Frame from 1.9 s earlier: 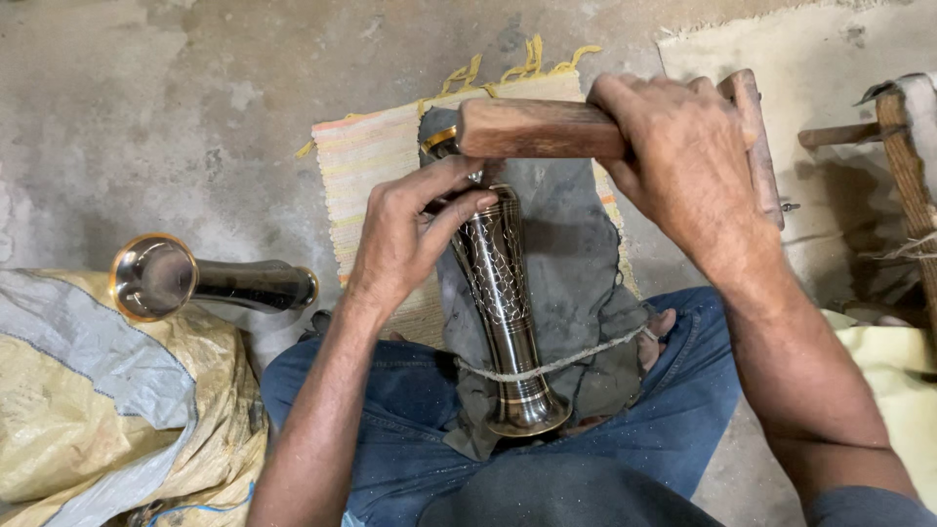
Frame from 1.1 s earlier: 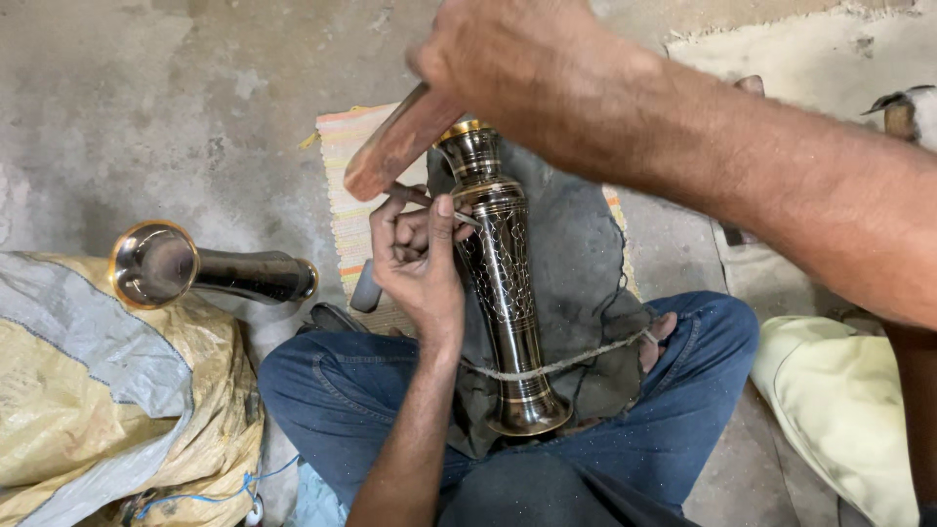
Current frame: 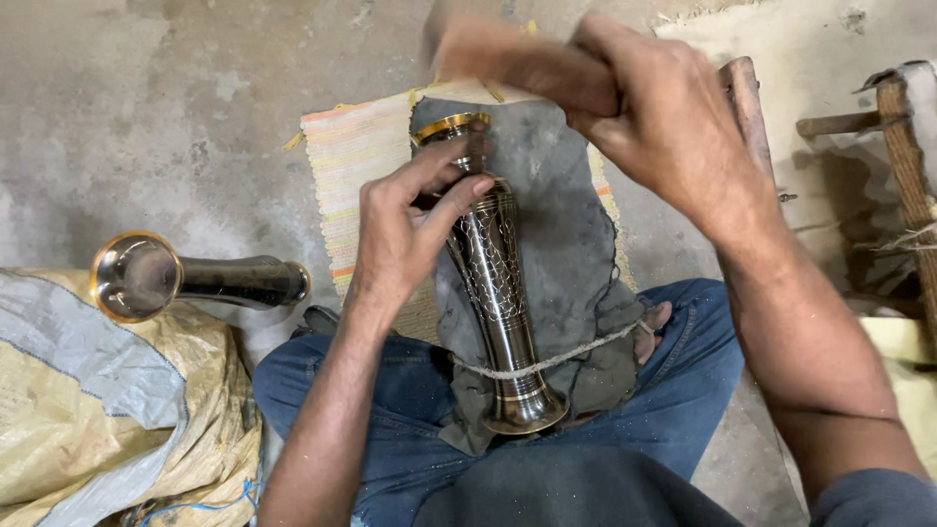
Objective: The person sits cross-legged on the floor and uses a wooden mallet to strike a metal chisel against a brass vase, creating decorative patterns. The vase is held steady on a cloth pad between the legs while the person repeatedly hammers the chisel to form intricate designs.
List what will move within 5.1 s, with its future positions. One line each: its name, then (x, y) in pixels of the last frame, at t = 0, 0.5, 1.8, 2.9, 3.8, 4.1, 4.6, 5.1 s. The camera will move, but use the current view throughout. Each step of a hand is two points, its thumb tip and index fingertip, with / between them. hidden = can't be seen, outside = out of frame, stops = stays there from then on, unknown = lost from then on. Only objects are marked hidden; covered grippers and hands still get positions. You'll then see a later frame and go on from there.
wooden mallet stick: (578, 81) (606, 140) (507, 91) (515, 101) (640, 202) (629, 235) (639, 222) (598, 161)
small metal chisel: (466, 168) (491, 179) (439, 194) (439, 200) (520, 233) (524, 255) (524, 243) (477, 216)
left hand: (482, 187)/(468, 143) (495, 196)/(494, 146) (452, 200)/(429, 163) (456, 211)/(434, 185) (515, 254)/(526, 214) (521, 276)/(545, 244) (511, 263)/(525, 227) (490, 235)/(475, 194)
right hand: (573, 115)/(583, 65) (605, 146)/(627, 121) (508, 84)/(504, 61) (508, 109)/(501, 71) (602, 207)/(623, 183) (605, 207)/(629, 205) (621, 195)/(645, 192) (613, 176)/(615, 147)

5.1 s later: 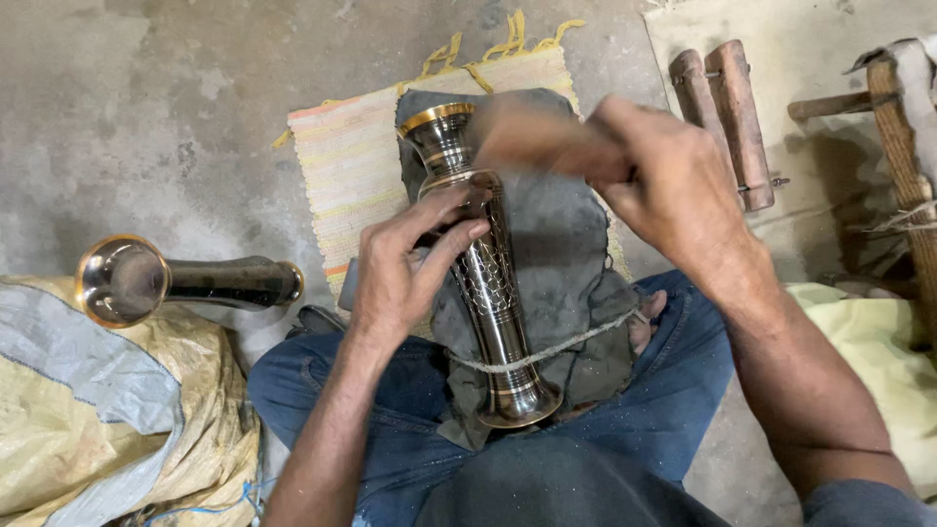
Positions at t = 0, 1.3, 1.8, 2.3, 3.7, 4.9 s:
wooden mallet stick: (586, 151) (450, 171) (465, 186) (474, 149) (551, 190) (623, 222)
small metal chisel: (466, 212) hidden hidden (355, 263) (460, 269) (538, 256)
left hand: (479, 231)/(462, 189) (448, 280)/(420, 273) (432, 273)/(397, 274) (367, 257)/(354, 251) (487, 280)/(461, 270) (542, 278)/(539, 238)
right hand: (602, 166)/(603, 136) (417, 217)/(406, 177) (449, 200)/(423, 169) (462, 222)/(464, 99) (578, 198)/(571, 162) (594, 248)/(607, 209)

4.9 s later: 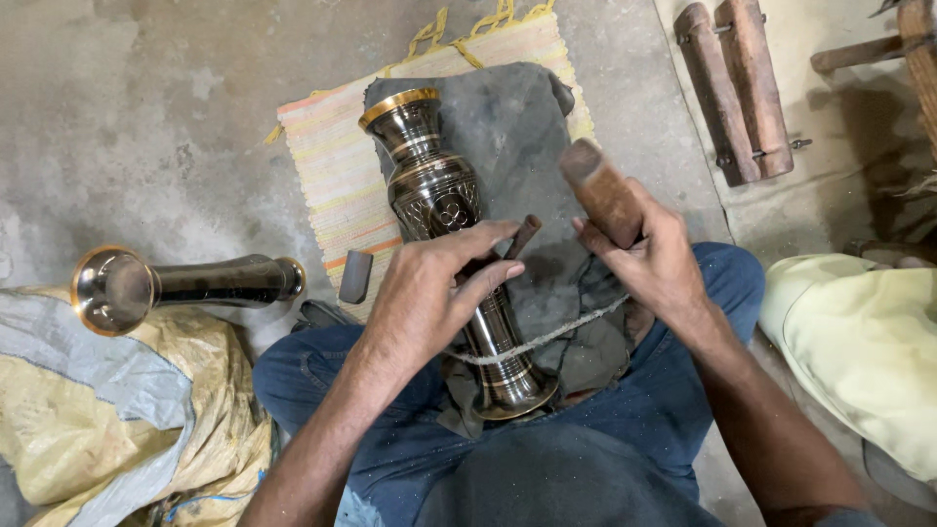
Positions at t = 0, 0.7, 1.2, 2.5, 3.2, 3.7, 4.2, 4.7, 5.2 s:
wooden mallet stick: (612, 205) (612, 231) (658, 219) (565, 193) (558, 153) (557, 173) (567, 162) (520, 164) (418, 142)
small metal chisel: (511, 252) (513, 267) (522, 269) (460, 264) (464, 257) (469, 257) (470, 263) (439, 267) (416, 282)
left hand: (515, 274)/(512, 232) (518, 290)/(520, 253) (518, 293)/(532, 254) (480, 279)/(472, 242) (478, 273)/(465, 241) (473, 279)/(462, 241) (466, 290)/(463, 254) (456, 281)/(446, 260) (431, 284)/(414, 262)
right hand: (582, 234)/(594, 192) (606, 245)/(612, 217) (606, 216)/(623, 214) (571, 180)/(571, 165) (565, 188)/(553, 152) (562, 194)/(557, 159) (553, 178)/(552, 154) (528, 170)/(494, 142) (423, 161)/(383, 140)

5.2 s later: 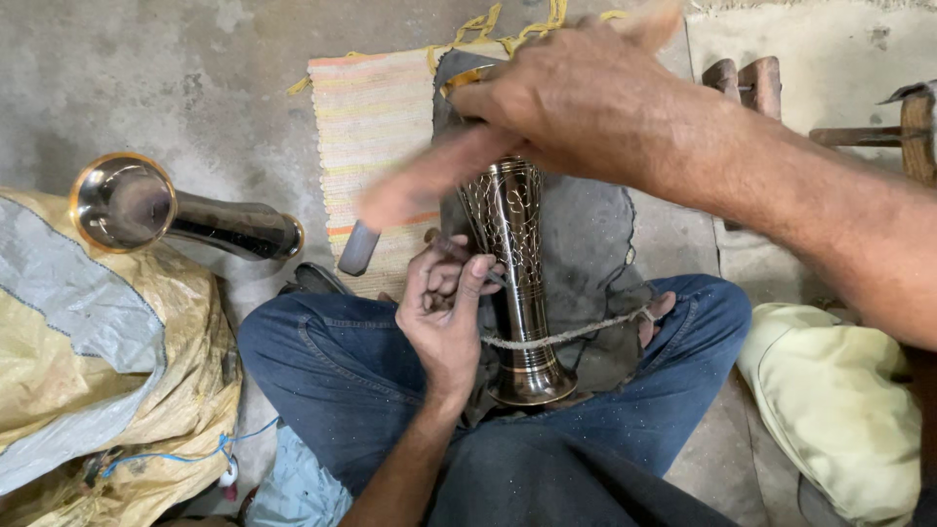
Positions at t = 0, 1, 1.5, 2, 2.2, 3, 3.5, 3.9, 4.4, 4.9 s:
wooden mallet stick: (520, 120) (506, 160) (587, 148) (570, 161) (563, 155) (606, 165) (595, 177) (599, 168) (596, 170) (616, 181)
small metal chisel: (463, 259) (468, 268) (484, 266) (496, 251) (501, 246) (490, 240) (496, 241) (501, 244) (511, 236) (511, 238)
left hand: (481, 263)/(463, 239) (481, 274)/(461, 266) (500, 270)/(483, 253) (514, 267)/(497, 237) (516, 271)/(494, 237) (506, 252)/(488, 223) (507, 259)/(484, 234) (513, 262)/(488, 238) (521, 257)/(498, 221) (520, 259)/(497, 234)
right hand: (518, 139)/(485, 108) (521, 155)/(492, 125) (555, 168)/(540, 141) (588, 189)/(580, 150) (595, 193)/(585, 144) (602, 188)/(601, 143) (602, 198)/(593, 147) (589, 176)/(576, 126) (606, 178)/(614, 136) (607, 183)/(608, 141)

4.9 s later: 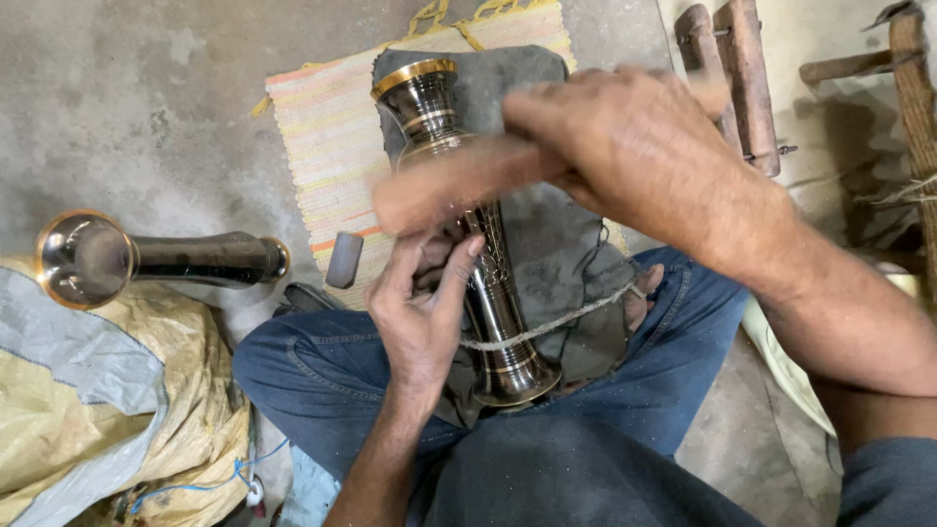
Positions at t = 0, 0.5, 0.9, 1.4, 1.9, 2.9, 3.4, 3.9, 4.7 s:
wooden mallet stick: (545, 154) (532, 153) (576, 150) (604, 193) (607, 151) (609, 176) (610, 189) (555, 110) (548, 144)
small metal chisel: (460, 230) (468, 236) (493, 215) (508, 238) (489, 214) (500, 236) (499, 240) (475, 232) (440, 244)
left hand: (472, 250)/(446, 228) (478, 256)/(450, 238) (498, 250)/(480, 214) (510, 253)/(503, 213) (494, 247)/(478, 200) (500, 262)/(498, 219) (496, 264)/(490, 223) (480, 253)/(464, 217) (451, 245)/(434, 240)
right hand: (539, 157)/(525, 113) (544, 168)/(525, 117) (586, 177)/(592, 143) (605, 212)/(610, 179) (598, 179)/(623, 157) (606, 195)/(619, 183) (617, 180)/(619, 167) (573, 158)/(577, 120) (567, 150)/(555, 120)

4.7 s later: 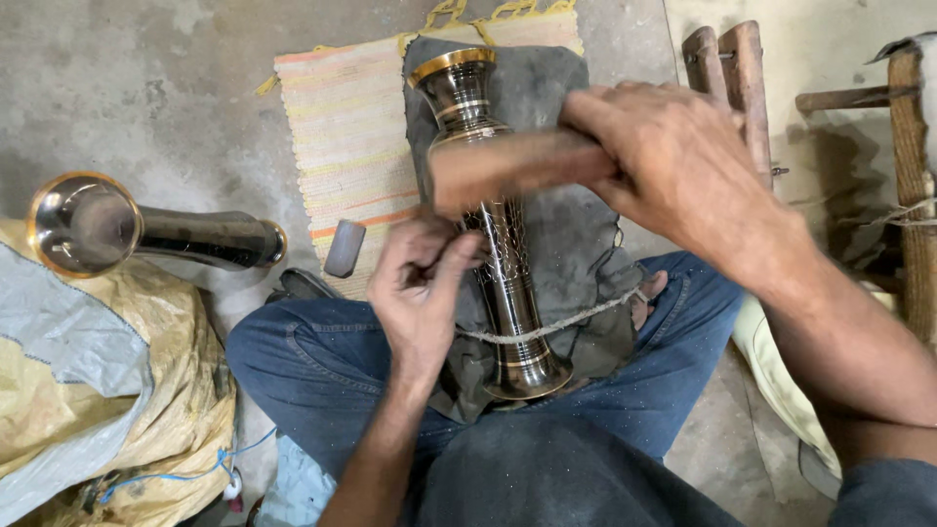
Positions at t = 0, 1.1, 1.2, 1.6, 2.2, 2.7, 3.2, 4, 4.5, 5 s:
wooden mallet stick: (578, 154) (550, 147) (556, 143) (573, 135) (598, 183) (685, 162) (606, 189) (564, 139) (564, 150) (593, 122)
small metal chisel: (461, 242) (463, 246) (464, 243) (466, 232) (502, 228) (527, 238) (502, 234) (469, 230) (378, 206) (492, 106)
left hand: (473, 244)/(455, 237) (473, 248)/(455, 244) (475, 250)/(456, 237) (484, 245)/(460, 229) (516, 252)/(508, 207) (518, 264)/(528, 222) (508, 248)/(499, 209) (483, 249)/(463, 222) (402, 212)/(382, 191) (507, 140)/(487, 85)
right hand: (594, 162)/(589, 131) (539, 144)/(526, 112) (544, 141)/(529, 103) (564, 133)/(550, 103) (620, 194)/(633, 165) (624, 169)/(650, 149) (627, 179)/(644, 162) (568, 147)/(550, 102) (587, 172)/(590, 136) (597, 172)/(614, 123)

